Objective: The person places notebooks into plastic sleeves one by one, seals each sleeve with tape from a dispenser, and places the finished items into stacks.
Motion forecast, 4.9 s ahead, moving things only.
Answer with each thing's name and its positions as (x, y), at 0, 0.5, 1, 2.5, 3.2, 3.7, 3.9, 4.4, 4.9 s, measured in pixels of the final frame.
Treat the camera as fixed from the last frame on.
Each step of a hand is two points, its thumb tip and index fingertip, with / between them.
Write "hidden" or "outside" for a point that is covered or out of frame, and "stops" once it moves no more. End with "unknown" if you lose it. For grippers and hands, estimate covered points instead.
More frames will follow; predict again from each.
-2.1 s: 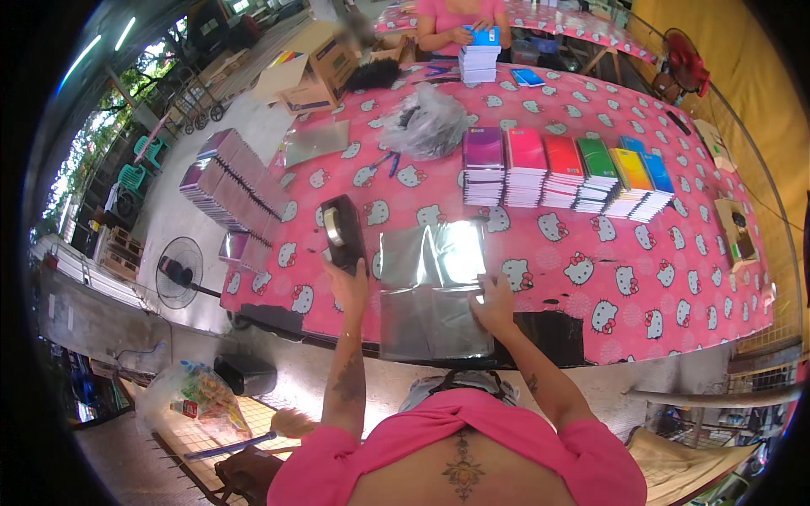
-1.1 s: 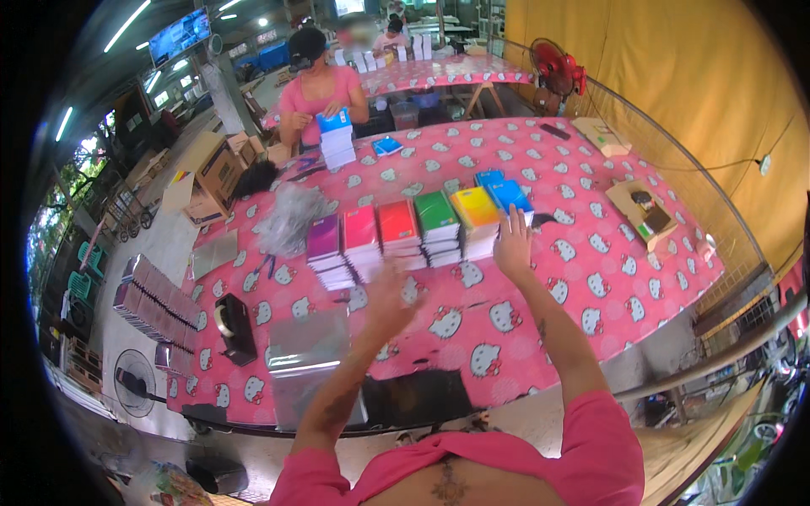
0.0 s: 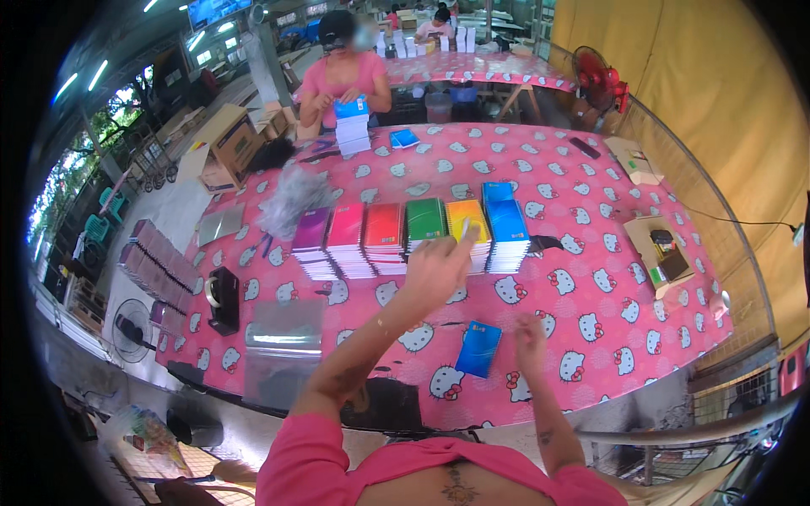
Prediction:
yellow spiral notebook: (467, 221) (450, 364) (450, 364) hidden hidden hidden hidden hidden hidden
green spiral notebook: (427, 219) (421, 218) (474, 355) hidden hidden hidden hidden hidden hidden
red spiral notebook: (383, 225) (379, 227) (428, 297) (425, 354) hidden hidden hidden hidden hidden
pink spiral notebook: (346, 226) (346, 226) (346, 226) (444, 364) (442, 377) (442, 384) stops
red spiral notebook: hidden hidden (379, 229) (370, 230) (482, 353) (471, 353) (476, 353) (463, 344) (463, 344)
pink spiral notebook: hidden hidden hidden (329, 232) (451, 348) (440, 344) (440, 344) (433, 325) (431, 332)
purple spiral notebook: (311, 229) (311, 229) (311, 229) (311, 229) (311, 229) (301, 233) (415, 304) (438, 352) (530, 324)
left hand: (463, 260)/(470, 238) (413, 263)/(404, 241) (423, 346)/(430, 325) (373, 260)/(377, 240) (451, 376)/(461, 355) (295, 241)/(283, 241) (392, 294)/(407, 282) (423, 326)/(408, 305) (424, 329)/(413, 321)
right hand: (516, 327)/(518, 317) (424, 253)/(420, 229) (487, 334)/(481, 326) (442, 316)/(440, 305) (481, 349)/(505, 334) (466, 350)/(493, 334) (479, 344)/(502, 333) (443, 351)/(474, 335) (541, 330)/(535, 322)

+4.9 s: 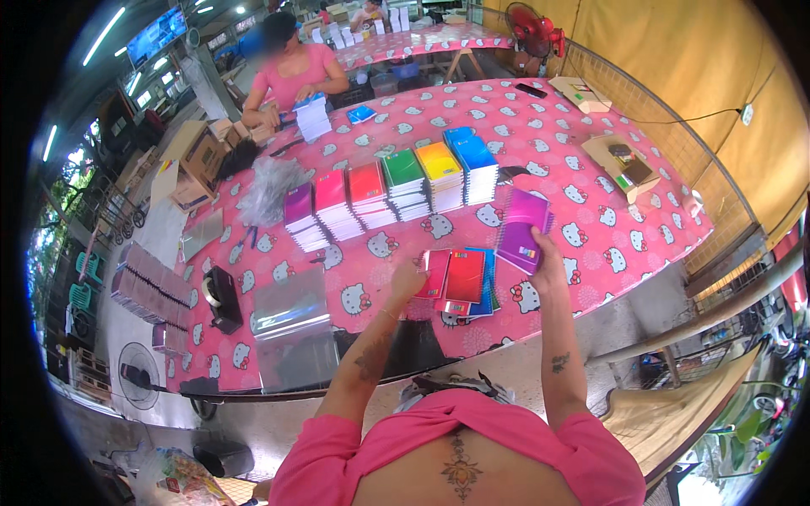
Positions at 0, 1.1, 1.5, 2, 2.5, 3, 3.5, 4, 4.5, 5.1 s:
purple spiral notebook: (523, 230) (465, 301) hidden hidden hidden hidden hidden hidden hidden hidden
bundle of assorted spiral notebooks: hidden (466, 313) (470, 301) (453, 291) (445, 301) (460, 297) (441, 303) (459, 302) (451, 302) (283, 338)
left hand: (426, 268)/(413, 265) (445, 317)/(440, 293) (463, 326)/(454, 280) (458, 314)/(438, 280) (449, 322)/(428, 286) (482, 307)/(453, 265) (403, 280)/(427, 277) (482, 317)/(459, 265) (463, 321)/(444, 290) (268, 326)/(273, 335)
right hand: (534, 230)/(527, 227) (480, 293)/(480, 280) (490, 276)/(467, 280) (455, 311)/(462, 280) (443, 318)/(451, 285) (450, 306)/(454, 277) (438, 320)/(447, 287) (462, 318)/(453, 284) (442, 325)/(449, 289) (326, 334)/(316, 305)

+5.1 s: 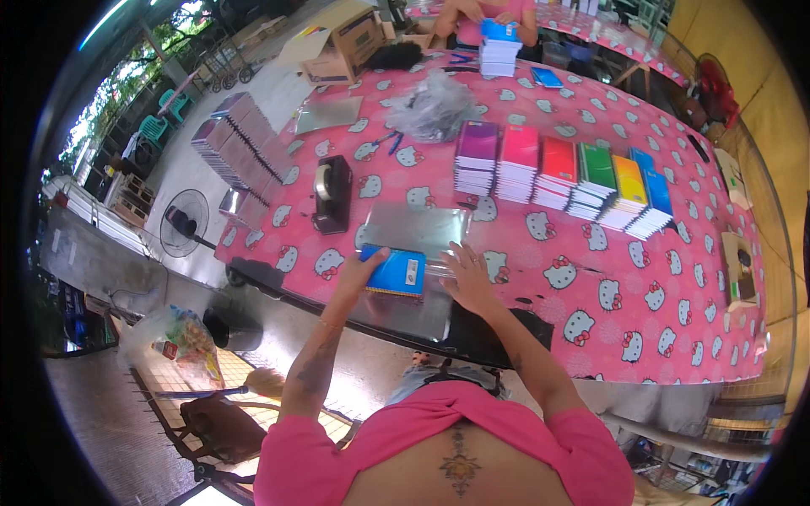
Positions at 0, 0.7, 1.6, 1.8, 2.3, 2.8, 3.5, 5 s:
bundle of assorted spiral notebooks: (394, 272) (407, 258) (395, 256) (395, 256) (401, 253) (407, 252) (410, 255) (404, 257)
clear plastic sleeve: (411, 268) (411, 268) (394, 270) (390, 269) (397, 262) (408, 263) (403, 260) (396, 260)
left hand: (381, 251)/(375, 258) (387, 232)/(383, 248) (358, 284)/(359, 281) (363, 253)/(370, 259) (359, 242)/(366, 247) (414, 222)/(413, 219) (397, 256)/(405, 248) (329, 210)/(332, 214)
right hand: (440, 286)/(446, 252) (442, 262)/(446, 260) (435, 297)/(438, 290) (424, 276)/(423, 261) (384, 293)/(391, 266) (389, 289)/(392, 265) (383, 294)/(388, 268) (416, 280)/(415, 262)

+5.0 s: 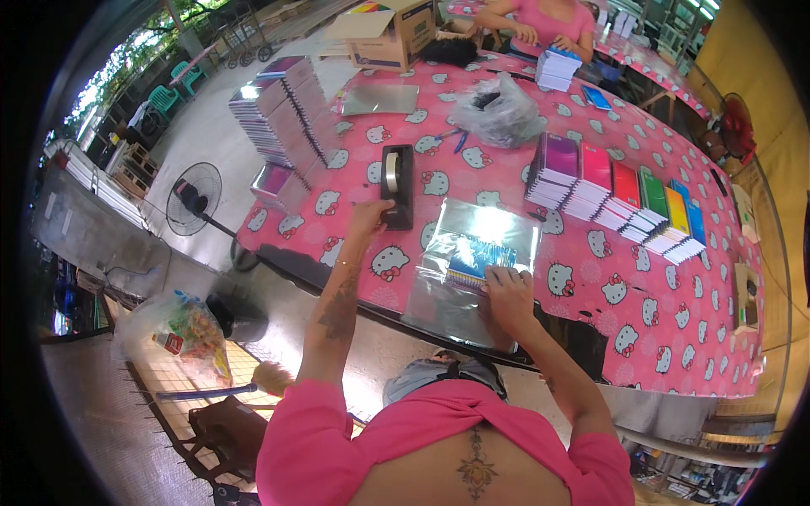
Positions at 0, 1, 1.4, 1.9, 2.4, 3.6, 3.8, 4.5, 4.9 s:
left hand: (390, 203)/(391, 207) (467, 269)/(444, 274) (484, 276)/(481, 264) (381, 211)/(373, 205) (373, 209)/(377, 211) (458, 240)/(464, 236) (472, 240)/(481, 235) (473, 246)/(477, 230) (471, 270)/(481, 250)
right hand: (489, 288)/(490, 269) (480, 288)/(484, 268) (492, 224)/(489, 232) (507, 265)/(507, 247) (469, 262)/(469, 241) (503, 258)/(522, 224) (503, 283)/(514, 254) (485, 240)/(485, 217) (495, 271)/(491, 254)

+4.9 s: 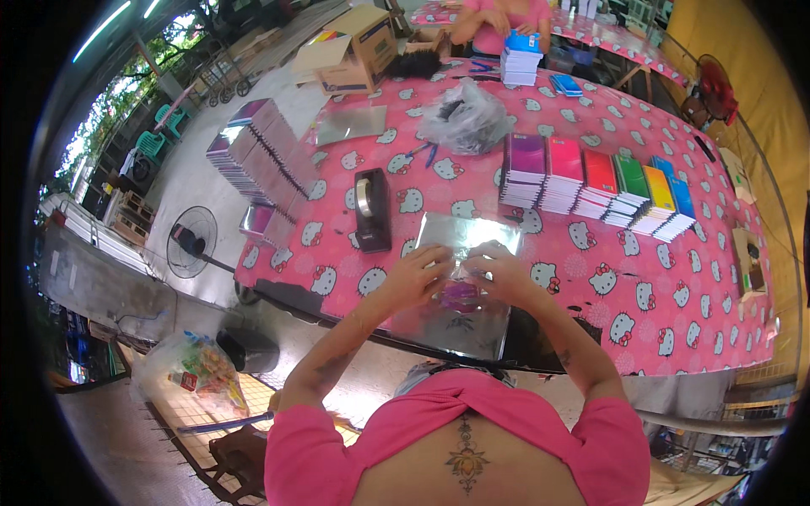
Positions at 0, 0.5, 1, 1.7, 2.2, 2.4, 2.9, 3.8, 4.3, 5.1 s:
left hand: (448, 283)/(454, 262) (461, 251)/(453, 244) (364, 234)/(363, 235) (354, 251)/(355, 248) (457, 255)/(452, 237) (464, 251)/(455, 258) (482, 277)/(468, 218) (420, 253)/(422, 246) (373, 226)/(371, 229) (440, 265)/(449, 257)
right hand: (472, 280)/(466, 264) (467, 265)/(471, 241) (467, 261)/(479, 236) (466, 261)/(475, 237) (468, 259)/(481, 235) (466, 260)/(480, 229) (489, 281)/(493, 269) (488, 259)/(484, 246) (447, 290)/(452, 276) (464, 284)/(472, 252)

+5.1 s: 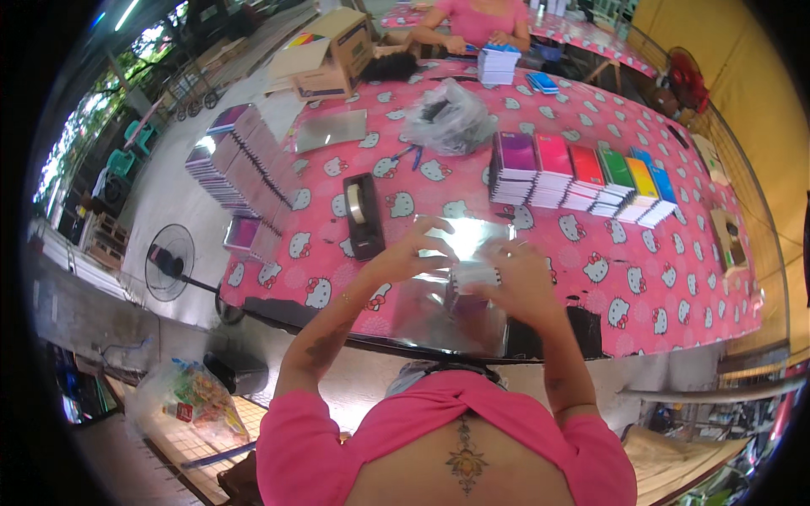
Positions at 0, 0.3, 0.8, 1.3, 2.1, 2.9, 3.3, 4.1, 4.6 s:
left hand: (447, 267)/(455, 259) (470, 266)/(477, 260) (449, 266)/(456, 262) (482, 267)/(490, 240) (460, 259)/(466, 248) (467, 268)/(464, 263) (472, 259)/(468, 253) (459, 266)/(449, 267) (388, 231)/(370, 223)
right hand: (475, 284)/(480, 252) (491, 313)/(495, 285) (487, 309)/(487, 277) (474, 309)/(465, 285) (474, 256)/(474, 233) (475, 281)/(475, 274) (473, 281)/(475, 250) (466, 276)/(468, 254) (473, 270)/(476, 251)

